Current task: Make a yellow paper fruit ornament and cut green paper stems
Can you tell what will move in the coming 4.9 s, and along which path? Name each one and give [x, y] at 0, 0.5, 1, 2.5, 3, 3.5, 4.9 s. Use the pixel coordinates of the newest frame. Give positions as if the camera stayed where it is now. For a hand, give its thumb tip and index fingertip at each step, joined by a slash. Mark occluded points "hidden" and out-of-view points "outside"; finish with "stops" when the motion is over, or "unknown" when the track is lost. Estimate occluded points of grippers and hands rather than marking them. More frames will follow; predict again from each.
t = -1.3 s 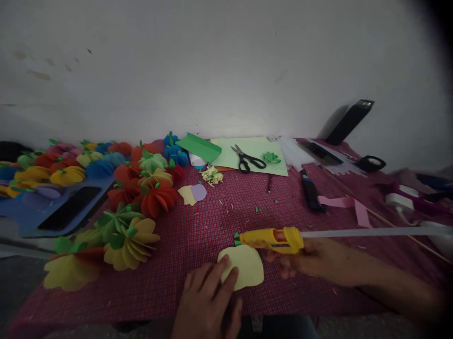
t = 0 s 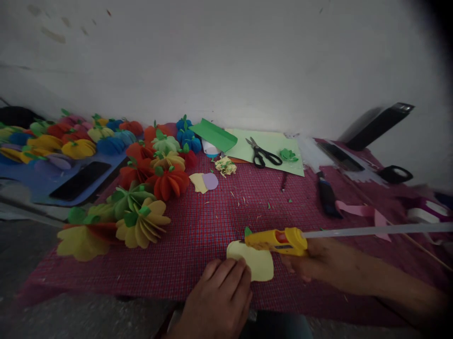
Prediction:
yellow hot glue gun: [282, 241] [282, 241] [287, 239] [285, 242] [330, 238] hidden [310, 241]
left hand: [250, 291]/[254, 273] [250, 292]/[253, 273] [250, 291]/[254, 274] [250, 289]/[255, 273] [250, 291]/[256, 274] [252, 295]/[257, 277] [244, 211]/[251, 205]
right hand: [283, 261]/[296, 273] [285, 261]/[296, 272] [289, 257]/[298, 270] [290, 263]/[295, 269] [327, 266]/[308, 262] unknown

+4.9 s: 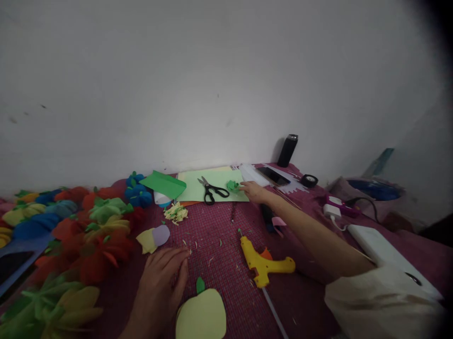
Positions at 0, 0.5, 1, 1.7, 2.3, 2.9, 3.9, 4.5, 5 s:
green paper stem strip: hidden hidden hidden [199, 255] [198, 269] [194, 276] [191, 284] [191, 289] [191, 288]
left hand: [184, 264]/[191, 255] [181, 262]/[190, 255] [183, 263]/[192, 257] [193, 257]/[197, 248] [197, 273]/[195, 292] [195, 288]/[192, 286] [173, 319]/[187, 301] [177, 320]/[190, 298] [176, 323]/[194, 299]
right hand: [241, 195]/[238, 191] [251, 188]/[241, 187] [238, 196]/[236, 192] [217, 248]/[193, 247] [200, 279]/[193, 267] [192, 281]/[195, 284] [190, 283]/[200, 286] [192, 287]/[197, 291] [191, 288]/[197, 290]

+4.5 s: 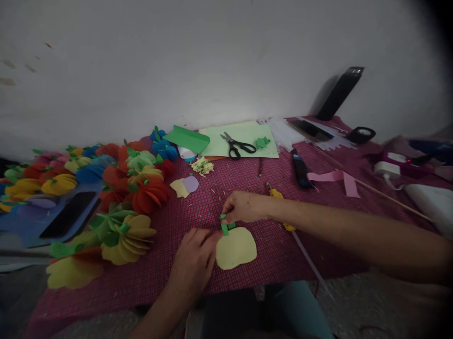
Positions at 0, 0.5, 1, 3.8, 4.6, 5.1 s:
left hand: [214, 244]/[224, 232] [213, 246]/[227, 232] [214, 246]/[227, 236] [213, 245]/[226, 237] [214, 252]/[229, 237] [213, 260]/[210, 234]
right hand: [225, 223]/[229, 227] [224, 224]/[229, 227] [225, 225]/[229, 227] [235, 224]/[230, 230] [262, 231]/[255, 239] [253, 227]/[245, 224]

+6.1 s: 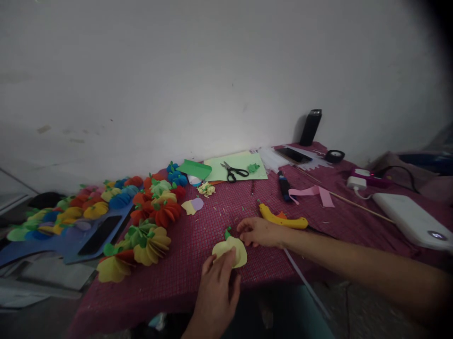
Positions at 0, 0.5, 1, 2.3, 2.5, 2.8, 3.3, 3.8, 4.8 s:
yellow paper fruit ornament: [230, 252] [229, 253] [230, 253] [230, 253] [230, 253] [231, 254] [227, 256] [227, 259] [248, 211]
green paper stem strip: [227, 233] [228, 234] [227, 235] [227, 234] [227, 234] [226, 233] [224, 237] [223, 243] [238, 201]
left hand: [233, 275]/[236, 251] [250, 287]/[246, 263] [251, 291]/[246, 262] [250, 291]/[240, 249] [250, 292]/[242, 250] [233, 272]/[229, 244] [218, 266]/[217, 247] [219, 262]/[217, 253] [243, 223]/[237, 229]
right hand: [241, 238]/[237, 235] [238, 246]/[229, 244] [239, 249]/[229, 244] [252, 258]/[238, 249] [252, 263]/[237, 252] [260, 250]/[243, 251] [255, 289]/[233, 284] [258, 301]/[239, 301] [262, 227]/[260, 201]

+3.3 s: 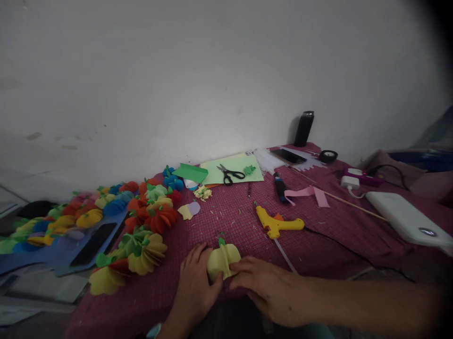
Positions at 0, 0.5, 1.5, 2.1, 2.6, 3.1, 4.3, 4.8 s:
yellow paper fruit ornament: [224, 262] [224, 265] [243, 215] [242, 225] [232, 232] [231, 241] [233, 262] [232, 264]
green paper stem strip: [221, 242] [220, 248] [233, 205] [236, 204] [226, 214] [220, 224] [224, 242] [222, 245]
left hand: [215, 272]/[214, 252] [216, 268]/[214, 259] [238, 227]/[233, 234] [239, 227]/[233, 235] [227, 234]/[225, 233] [221, 240]/[220, 238] [218, 273]/[228, 266] [221, 279]/[228, 272]
right hand: [253, 295]/[230, 291] [255, 308]/[236, 308] [258, 231]/[256, 205] [256, 222]/[251, 224] [251, 259]/[240, 238] [249, 235]/[245, 211] [244, 254]/[237, 241] [278, 235]/[265, 231]

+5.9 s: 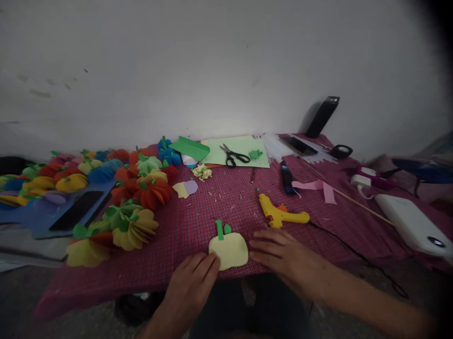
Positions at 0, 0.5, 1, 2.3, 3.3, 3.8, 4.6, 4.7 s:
right hand: [272, 260]/[248, 253] [258, 250]/[241, 238] [254, 257]/[240, 240] [234, 241]/[228, 235] [253, 234]/[238, 226] [243, 239]/[237, 227] [238, 232]/[239, 240] [236, 230]/[241, 243]

